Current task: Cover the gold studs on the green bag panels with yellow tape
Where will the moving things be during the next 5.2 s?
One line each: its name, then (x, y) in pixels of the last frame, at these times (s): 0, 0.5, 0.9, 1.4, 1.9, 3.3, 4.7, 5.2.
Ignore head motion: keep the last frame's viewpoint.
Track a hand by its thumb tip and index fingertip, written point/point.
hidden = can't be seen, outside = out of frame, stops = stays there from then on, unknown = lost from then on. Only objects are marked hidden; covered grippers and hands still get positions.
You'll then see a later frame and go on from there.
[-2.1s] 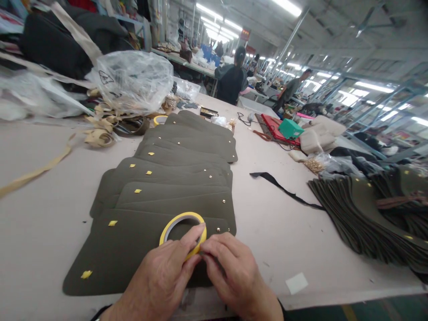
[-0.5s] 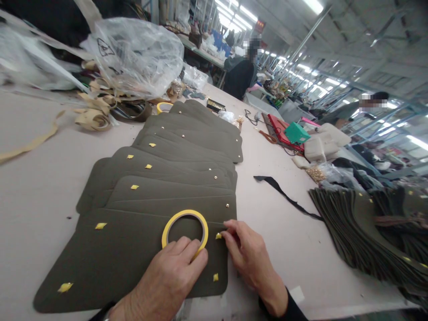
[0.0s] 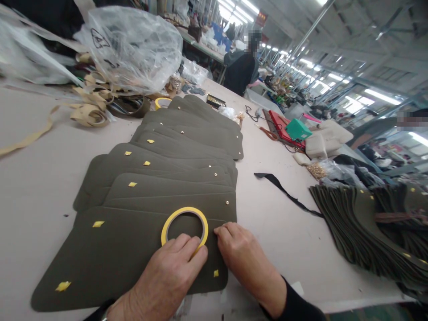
yellow tape roll: (185, 232) (185, 230) (183, 240) (191, 239) (197, 236) (180, 214) (197, 240) (194, 226)
left hand: (193, 257)/(202, 258) (198, 255)/(204, 257) (193, 262)/(208, 246) (202, 269)/(215, 251) (217, 261)/(219, 265) (189, 236)/(198, 236) (209, 262)/(222, 233) unknown
right hand: (222, 235)/(216, 238) (219, 231)/(212, 234) (233, 248)/(225, 244) (218, 264)/(208, 266) (218, 257)/(216, 262) (240, 243)/(233, 244) (230, 263)/(218, 253) unknown

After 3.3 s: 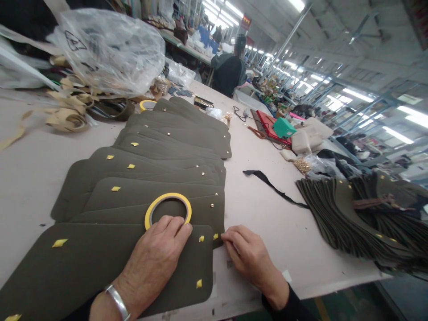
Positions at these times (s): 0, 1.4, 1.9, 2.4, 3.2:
yellow tape roll: (168, 216) (181, 238) (179, 225) (177, 215) (171, 214)
left hand: (177, 237)/(187, 236) (194, 259)/(206, 229) unknown
right hand: (228, 239)/(221, 241) (215, 257)/(202, 249) unknown

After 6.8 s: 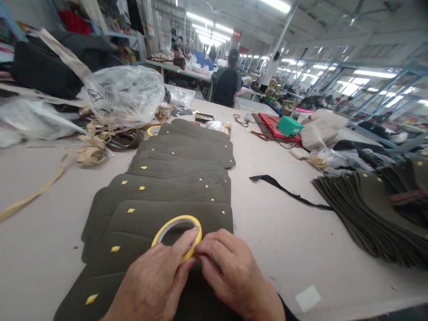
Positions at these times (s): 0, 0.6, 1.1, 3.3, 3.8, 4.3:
yellow tape roll: (177, 240) (190, 234) (192, 234) hidden (193, 227) (192, 228)
left hand: (190, 263)/(196, 233) (210, 255)/(216, 259) (205, 253)/(210, 255) unknown
right hand: (205, 256)/(194, 254) (218, 241)/(218, 248) (228, 245)/(224, 250) unknown

